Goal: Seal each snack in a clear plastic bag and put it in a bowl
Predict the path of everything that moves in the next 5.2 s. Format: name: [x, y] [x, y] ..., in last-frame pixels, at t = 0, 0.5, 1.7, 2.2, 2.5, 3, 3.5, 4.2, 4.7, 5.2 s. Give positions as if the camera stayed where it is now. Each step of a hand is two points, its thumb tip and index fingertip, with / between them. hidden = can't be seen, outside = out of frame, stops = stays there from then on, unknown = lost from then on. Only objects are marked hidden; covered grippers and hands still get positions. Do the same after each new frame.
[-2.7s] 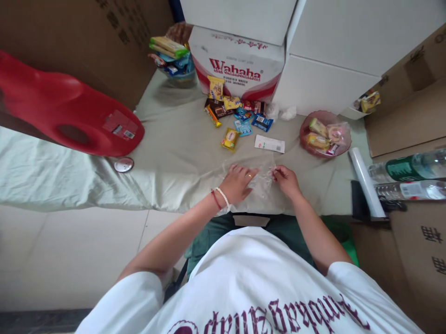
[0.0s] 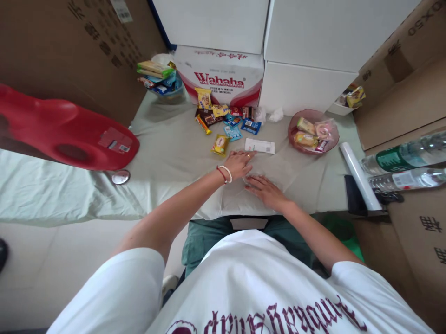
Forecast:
clear plastic bag: [263, 173] [249, 176] [231, 185] [237, 184] [235, 186] [243, 185] [239, 185] [236, 184] [237, 183] [238, 181]
dark brown patterned snack packet: [201, 112] [201, 112] [201, 112] [201, 112] [201, 112] [201, 112] [201, 112] [201, 112] [206, 111] [233, 109]
small yellow cookie packet: [220, 110] [220, 110] [220, 110] [220, 110] [220, 110] [220, 110] [218, 110] [241, 136] stops
left hand: [249, 165]/[256, 155] [233, 170]/[240, 163] [212, 195]/[208, 198] [230, 181]/[233, 174] [224, 180]/[227, 173] [227, 188]/[226, 172] stops
right hand: [256, 192]/[243, 189] [263, 185]/[251, 176] [242, 184]/[244, 166] [241, 185]/[237, 169] [245, 194]/[239, 183] [275, 176]/[267, 173] [221, 113]/[218, 101] [211, 119]/[207, 111] [206, 116]/[206, 106] [220, 116]/[224, 109]

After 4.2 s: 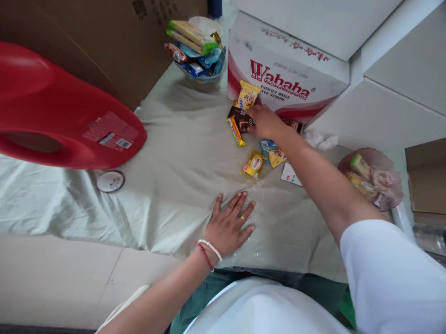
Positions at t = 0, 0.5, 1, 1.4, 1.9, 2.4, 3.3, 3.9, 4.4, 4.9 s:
clear plastic bag: [268, 227] [270, 225] [272, 224] [271, 225] [270, 226] [275, 230] [271, 232] [273, 240] [274, 225] [270, 220]
dark brown chocolate snack packet: [243, 122] [243, 122] [243, 122] [247, 139] [281, 127] [318, 225] [271, 226] stops
dark brown patterned snack packet: [236, 112] [242, 113] [277, 119] [296, 129] stops
left hand: [253, 227]/[255, 204] [252, 226]/[255, 204] [253, 226]/[255, 205] [253, 225]/[255, 204] [254, 227]/[255, 204] [257, 234]/[248, 205] [250, 227]/[247, 203] [227, 243]/[246, 229] [240, 214]/[236, 221] [246, 211]/[232, 187]
right hand: [250, 128]/[247, 114] [244, 121]/[247, 107] [265, 128]/[269, 119] [246, 140]/[251, 123] [273, 140]/[278, 125] [314, 234]/[316, 216] [275, 245]/[277, 220] [300, 274]/[290, 269] [307, 225]/[302, 219] [275, 197]/[270, 182]

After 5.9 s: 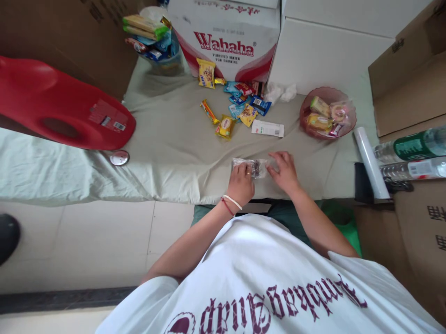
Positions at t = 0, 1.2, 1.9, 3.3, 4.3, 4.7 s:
clear plastic bag: [254, 168] [258, 151] [309, 108] stops
dark brown chocolate snack packet: [254, 168] [259, 152] [309, 109] [312, 107] stops
clear plastic bag: hidden hidden hidden [292, 153] [251, 160] [248, 172]
left hand: [250, 180]/[252, 166] [218, 177]/[221, 175] [218, 177]/[221, 174] [238, 166]/[239, 168] [244, 155]/[241, 161] [243, 153]/[241, 163]
right hand: [266, 169]/[264, 162] [262, 153]/[261, 150] [313, 98]/[309, 101] [285, 155]/[287, 154] [267, 173]/[260, 169] [267, 177]/[268, 164]

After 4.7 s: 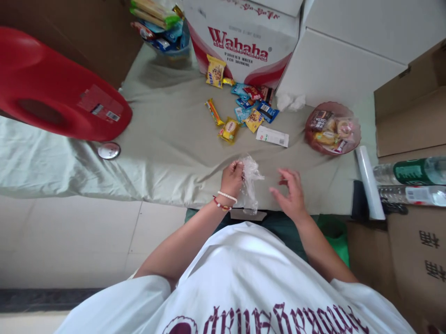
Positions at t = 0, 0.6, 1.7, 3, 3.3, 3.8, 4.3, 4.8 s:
yellow cake snack packet: [229, 131] [229, 131] [229, 131] [229, 131] [229, 131] [258, 149] [283, 178] [242, 176]
clear plastic bag: [249, 181] [260, 174] [240, 174] [240, 178] [238, 178] [242, 177] [244, 182] [240, 182]
left hand: [246, 160]/[242, 170] [241, 166]/[244, 170] [212, 160]/[218, 161] [230, 177]/[224, 156] [229, 177]/[223, 156] [233, 177]/[225, 157] [225, 184]/[218, 161] [221, 180]/[219, 162]
right hand: [270, 189]/[271, 175] [268, 153]/[269, 154] [265, 166]/[265, 168] [259, 168]/[254, 158] [252, 133]/[243, 129] [259, 160]/[252, 144] [283, 185]/[283, 169] [247, 168]/[249, 160]

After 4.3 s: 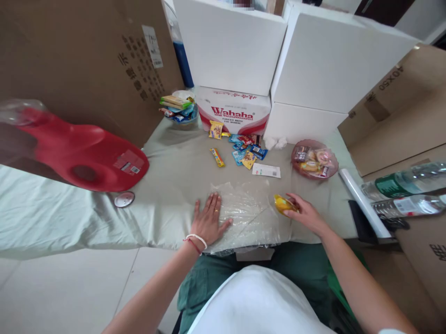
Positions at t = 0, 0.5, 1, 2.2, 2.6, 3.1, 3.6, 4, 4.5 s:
yellow cake snack packet: [283, 204] [246, 207] [265, 200] [238, 209] [238, 209] [238, 207] [229, 206] [235, 206] [238, 212]
clear plastic bag: [247, 213] [244, 214] [244, 214] [238, 204] [237, 205] [240, 206] [238, 206] [242, 208] [249, 215]
left hand: [230, 218]/[222, 197] [226, 214]/[223, 197] [228, 215]/[221, 196] [206, 204]/[204, 201] [229, 229]/[239, 221] [229, 207]/[227, 200] [219, 209]/[219, 202] [231, 213]/[237, 213] [234, 222]/[241, 215]
right hand: [284, 211]/[282, 197] [249, 199]/[250, 192] [267, 204]/[262, 193] [266, 196]/[262, 195] [233, 196]/[230, 182] [236, 197]/[235, 198] [235, 218]/[226, 212] [241, 230]/[230, 222] [282, 190]/[278, 195]

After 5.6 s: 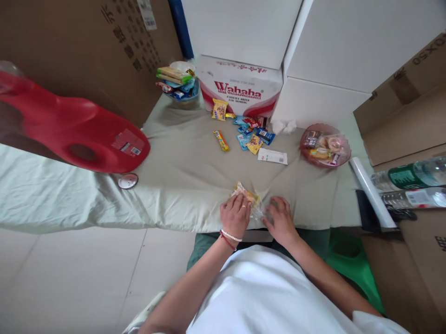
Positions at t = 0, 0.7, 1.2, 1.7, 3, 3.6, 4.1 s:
yellow cake snack packet: [245, 195] [235, 191] [304, 161] [320, 139] [326, 138] stops
clear plastic bag: [251, 201] [235, 192] [304, 161] [321, 139] [326, 138] stops
clear plastic bag: hidden hidden hidden hidden hidden [273, 194] [312, 205]
left hand: [248, 204]/[249, 199] [221, 220]/[228, 217] [221, 207]/[225, 206] [221, 205]/[224, 203] [262, 188]/[265, 197] [241, 180]/[238, 179] [199, 100]/[196, 103]
right hand: [266, 215]/[266, 210] [228, 200]/[234, 187] [315, 158]/[309, 150] [323, 133]/[318, 131] unknown

